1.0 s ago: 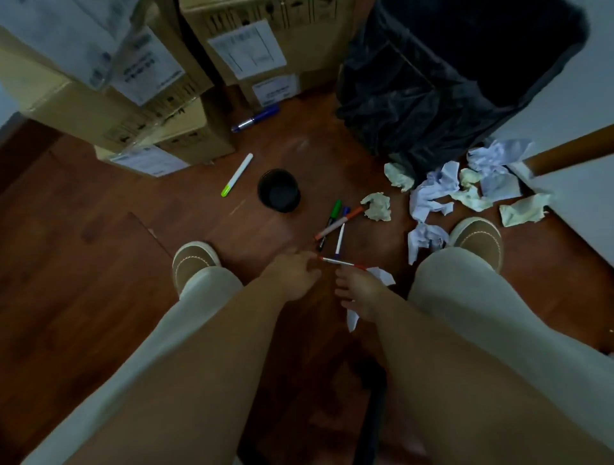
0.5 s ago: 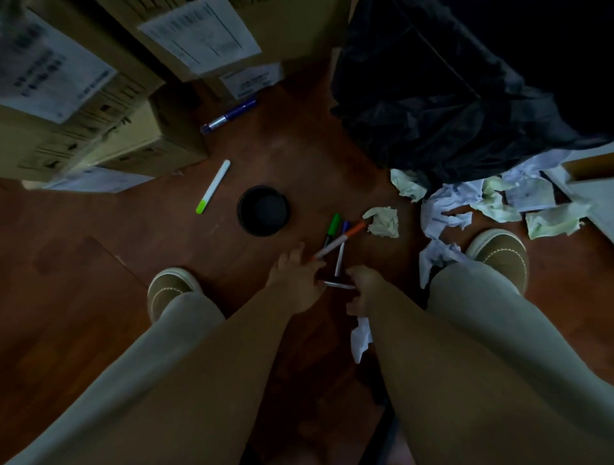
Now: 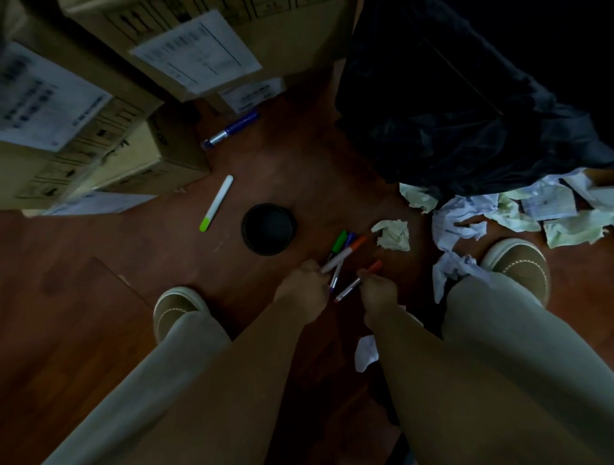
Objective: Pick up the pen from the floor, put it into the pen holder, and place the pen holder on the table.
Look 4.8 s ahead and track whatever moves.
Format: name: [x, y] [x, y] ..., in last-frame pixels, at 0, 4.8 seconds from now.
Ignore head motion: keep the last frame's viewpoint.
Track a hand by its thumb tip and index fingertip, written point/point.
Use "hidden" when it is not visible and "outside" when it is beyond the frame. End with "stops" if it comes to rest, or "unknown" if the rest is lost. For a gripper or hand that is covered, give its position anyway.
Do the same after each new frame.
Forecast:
red capped pen: [357, 282] [272, 228]
orange marker: [344, 253] [268, 211]
green capped marker: [337, 246] [320, 198]
thick blue marker: [229, 130] [220, 163]
left hand: [325, 286]/[331, 278] [205, 181]/[204, 167]
right hand: [358, 275]/[355, 281] [318, 178]/[320, 165]

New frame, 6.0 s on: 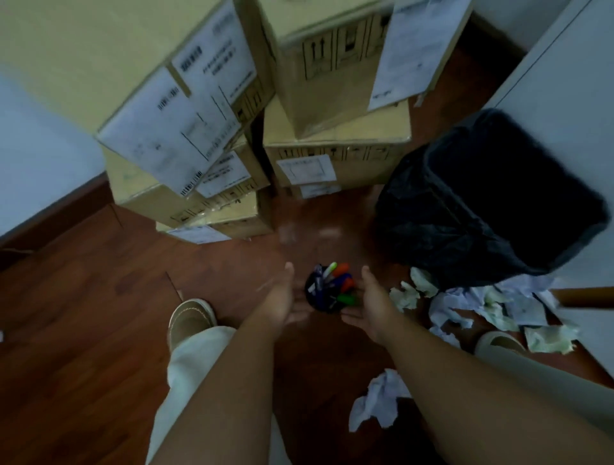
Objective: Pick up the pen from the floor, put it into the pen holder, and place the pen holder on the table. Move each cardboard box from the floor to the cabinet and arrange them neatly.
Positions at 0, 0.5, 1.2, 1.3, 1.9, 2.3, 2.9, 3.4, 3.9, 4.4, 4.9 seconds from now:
black mesh pen holder: [328, 290] [467, 317] hidden hidden hidden hidden hidden hidden hidden hidden hidden
red capped pen: [345, 286] [536, 284] hidden hidden hidden hidden hidden hidden hidden hidden hidden
orange marker: [340, 271] [518, 255] hidden hidden hidden hidden hidden hidden hidden hidden hidden
blue and white pen: [338, 281] [507, 281] hidden hidden hidden hidden hidden hidden hidden hidden hidden
green capped marker: [344, 300] [528, 302] hidden hidden hidden hidden hidden hidden hidden hidden hidden
white and yellow highlighter: [329, 270] [500, 255] hidden hidden hidden hidden hidden hidden hidden hidden hidden
thick blue marker: [318, 281] [476, 276] hidden hidden hidden hidden hidden hidden hidden hidden hidden
left hand: [290, 260]/[307, 279] [446, 322]/[441, 279] unknown
right hand: [363, 267]/[346, 282] [581, 270]/[510, 278] unknown

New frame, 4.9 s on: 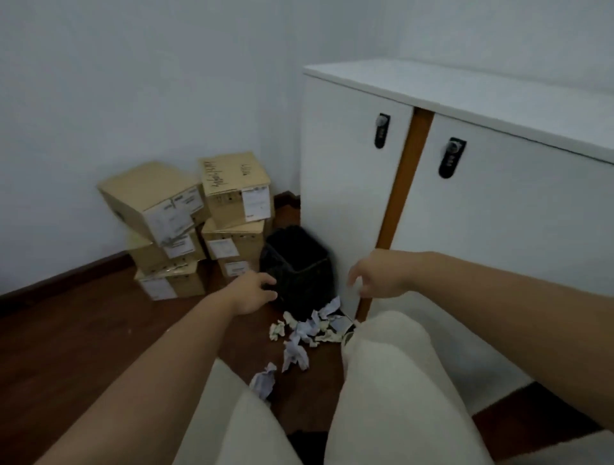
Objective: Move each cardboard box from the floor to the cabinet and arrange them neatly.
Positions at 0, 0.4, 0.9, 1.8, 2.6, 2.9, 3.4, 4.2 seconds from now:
cardboard box marked 35/57: [236, 188] [236, 188] [236, 188] [236, 188] [228, 183] [224, 175] [212, 4] [552, 35]
left hand: [278, 292]/[275, 282] [193, 288]/[193, 283] [199, 269]/[205, 266] [201, 216]/[202, 215] [204, 185]/[197, 190] [198, 180]/[188, 179] [173, 44]/[159, 28] outside
right hand: [357, 288]/[347, 280] [256, 259]/[255, 255] [262, 259]/[261, 260] [256, 207]/[263, 203] [250, 183]/[258, 184] [241, 169]/[253, 168] [229, 33]/[255, 11] outside

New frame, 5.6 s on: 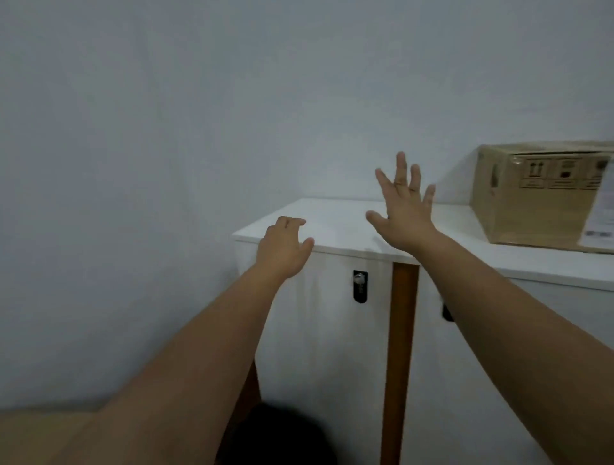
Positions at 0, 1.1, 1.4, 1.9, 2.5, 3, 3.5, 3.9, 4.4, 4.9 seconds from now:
cardboard box with large shipping labels: hidden outside outside [12, 404] [247, 162] [408, 208] [431, 194] [438, 194] stops
left hand: [310, 239]/[302, 221] outside outside outside [197, 179]/[170, 143] [378, 190]/[360, 161] [404, 178]/[389, 155] [376, 197]/[360, 159] [145, 310]/[136, 292] [117, 459]/[109, 458]
right hand: [371, 211]/[382, 169] [59, 438]/[102, 415] [49, 444]/[81, 429] [65, 361]/[84, 348] [314, 170]/[317, 141] [458, 167]/[467, 162] [474, 175]/[486, 146] [464, 182]/[478, 141] [219, 289]/[210, 265] [184, 417]/[197, 409]

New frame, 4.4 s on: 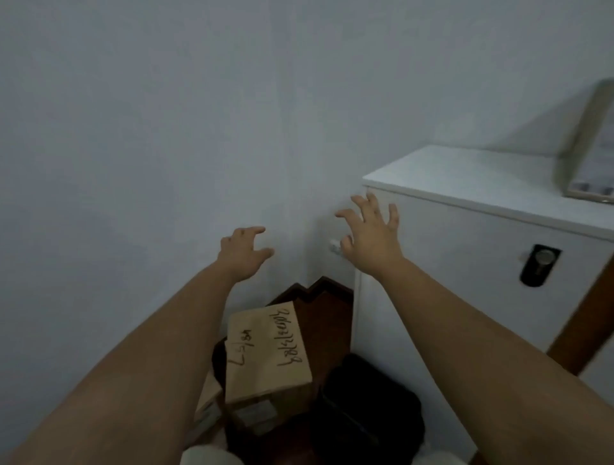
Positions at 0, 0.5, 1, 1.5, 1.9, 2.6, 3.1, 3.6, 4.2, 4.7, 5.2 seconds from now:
cardboard box marked 48/57: [268, 362] [261, 352] [265, 357] [252, 294] [291, 107] [450, 154] [474, 146] [477, 147] [440, 146] stops
cardboard box with smudged top: [206, 403] [206, 403] [206, 403] [206, 403] [206, 403] [206, 403] [206, 403] [206, 403] [206, 403] [206, 403] [150, 392]
left hand: [272, 247]/[261, 228] [233, 369]/[225, 365] [239, 367]/[226, 376] [228, 315]/[202, 317] [250, 157]/[205, 147] [415, 147]/[403, 82] [432, 135]/[434, 84] [433, 136]/[437, 87] [378, 177]/[363, 148] [161, 323]/[155, 317] [137, 449]/[120, 441]
right hand: [350, 239]/[340, 211] [288, 350]/[297, 346] [282, 357]/[302, 358] [271, 297]/[294, 282] [332, 145]/[378, 117] [549, 120]/[567, 71] [568, 117]/[564, 75] [564, 115]/[562, 75] [466, 161]/[494, 101] [240, 298]/[246, 273] [207, 390]/[216, 386]

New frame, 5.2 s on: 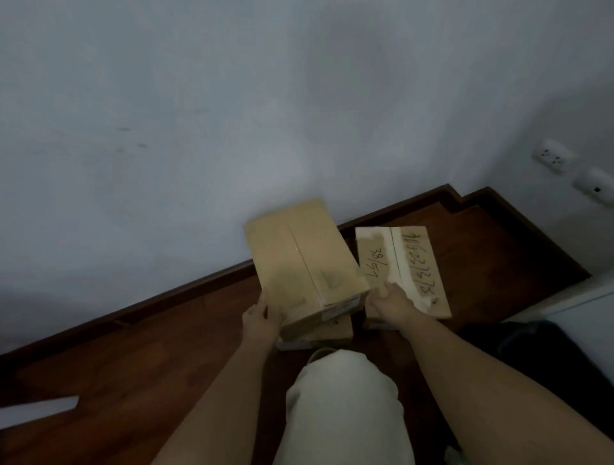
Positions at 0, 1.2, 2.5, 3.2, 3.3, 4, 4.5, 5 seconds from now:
left hand: [285, 310]/[267, 292] [407, 140]/[351, 124] unknown
right hand: [372, 296]/[377, 290] outside unknown

